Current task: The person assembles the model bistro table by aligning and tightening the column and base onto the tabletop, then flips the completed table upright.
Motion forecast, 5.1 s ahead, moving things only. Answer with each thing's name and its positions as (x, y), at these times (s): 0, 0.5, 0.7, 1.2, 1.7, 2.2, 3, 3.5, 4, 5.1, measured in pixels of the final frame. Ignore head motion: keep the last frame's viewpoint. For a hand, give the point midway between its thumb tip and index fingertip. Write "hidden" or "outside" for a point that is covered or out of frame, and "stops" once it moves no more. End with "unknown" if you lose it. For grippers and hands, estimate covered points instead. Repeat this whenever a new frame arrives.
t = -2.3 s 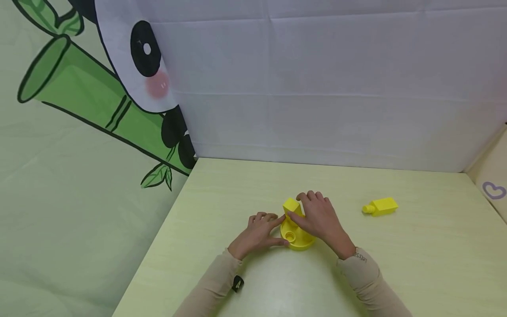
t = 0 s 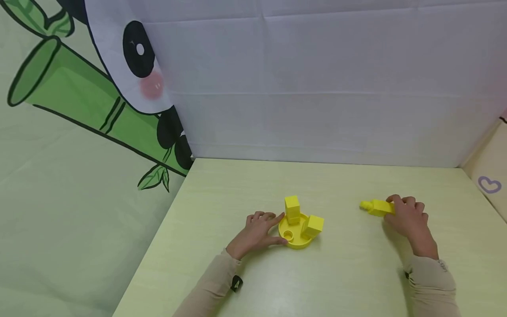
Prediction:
yellow square table leg: (379, 208) (373, 207) (355, 196) (299, 220) (291, 223) (285, 221) (284, 222) (286, 224) (292, 221) (292, 226)
right hand: (380, 206) (372, 207) (353, 198) (294, 219) (283, 225) (277, 221) (276, 220) (279, 219) (286, 217) (290, 223)

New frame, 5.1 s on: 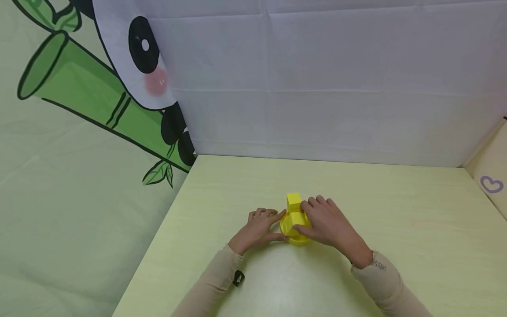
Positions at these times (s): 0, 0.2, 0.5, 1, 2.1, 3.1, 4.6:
right hand: (293, 220) (294, 221) (296, 224) (296, 228) (284, 230) (279, 227) (283, 218)

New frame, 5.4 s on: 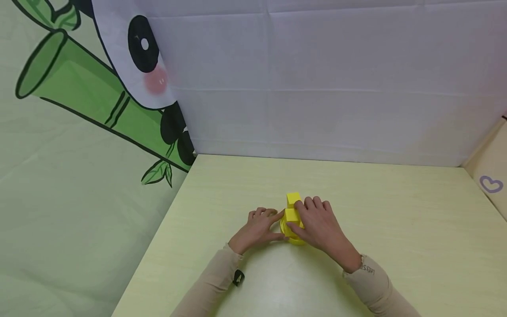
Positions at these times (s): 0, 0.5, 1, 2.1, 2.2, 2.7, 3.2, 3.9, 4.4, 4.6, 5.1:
right hand: (286, 217) (289, 217) (291, 218) (292, 223) (292, 224) (290, 228) (287, 227) (280, 227) stops

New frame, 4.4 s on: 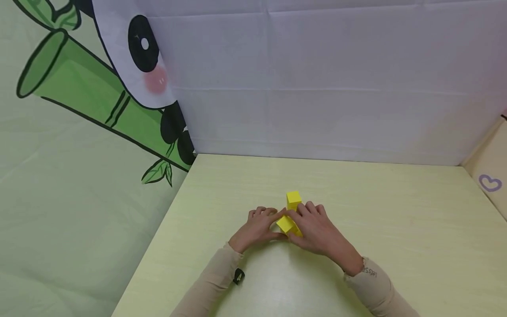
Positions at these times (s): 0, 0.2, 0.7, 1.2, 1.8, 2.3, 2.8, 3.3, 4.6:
yellow round tabletop: (297, 229) (298, 228) (299, 227) (299, 226) (298, 227) (298, 227) (299, 228) (301, 234) (314, 220)
yellow square table leg: (286, 225) (286, 225) (287, 223) (287, 225) (287, 225) (286, 226) (287, 224) (288, 216) (310, 247)
left hand: (280, 223) (280, 223) (281, 221) (280, 222) (279, 222) (279, 222) (279, 223) (281, 230) (294, 222)
right hand: (281, 224) (279, 225) (280, 223) (317, 212) (304, 235) (300, 229) (302, 232) (305, 235) (321, 224)

